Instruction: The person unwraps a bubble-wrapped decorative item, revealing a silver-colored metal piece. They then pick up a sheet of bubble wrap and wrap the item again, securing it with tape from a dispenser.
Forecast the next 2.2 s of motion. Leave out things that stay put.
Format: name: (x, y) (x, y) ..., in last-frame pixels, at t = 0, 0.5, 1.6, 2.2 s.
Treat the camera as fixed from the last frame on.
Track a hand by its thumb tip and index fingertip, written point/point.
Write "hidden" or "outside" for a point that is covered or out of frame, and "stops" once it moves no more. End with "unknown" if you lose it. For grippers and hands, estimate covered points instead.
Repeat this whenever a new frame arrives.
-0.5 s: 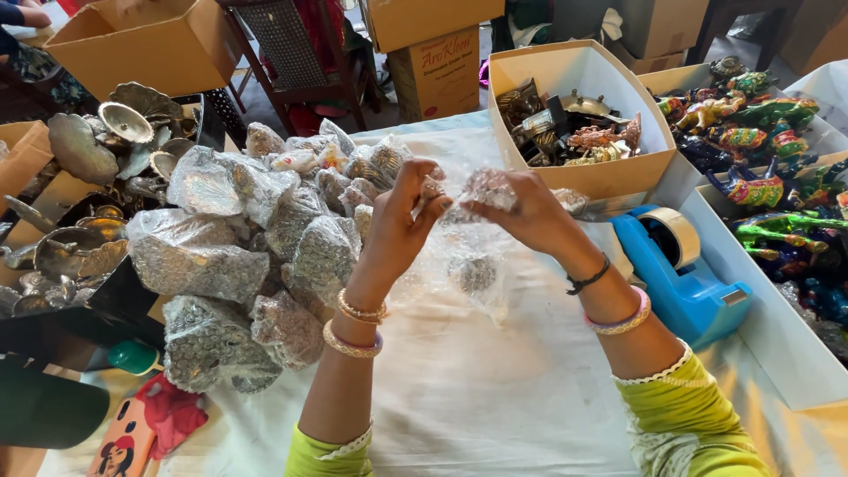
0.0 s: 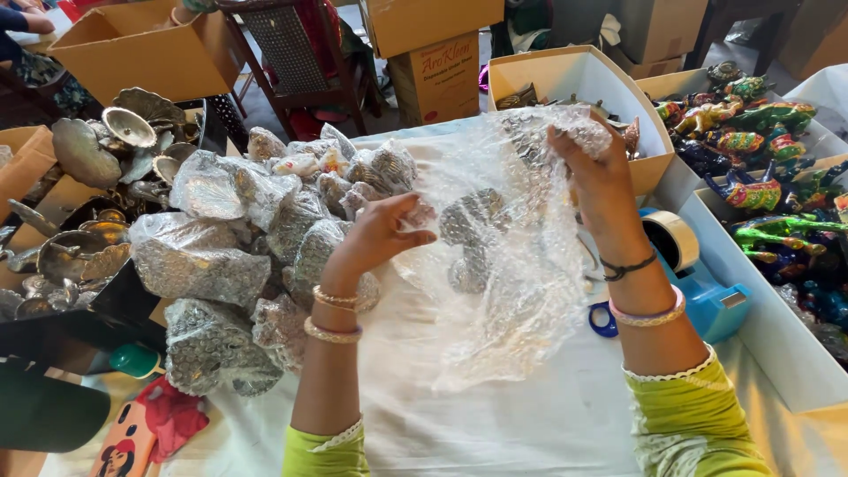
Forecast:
clear bubble wrap sheet: (510, 245) (512, 235) (503, 218) (495, 235)
left hand: (435, 237)/(423, 211) (449, 241)/(430, 233) (385, 197)/(391, 189) (410, 197)/(411, 190)
right hand: (557, 133)/(560, 117) (557, 133)/(573, 109) (591, 145)/(612, 123) (464, 195)/(464, 194)

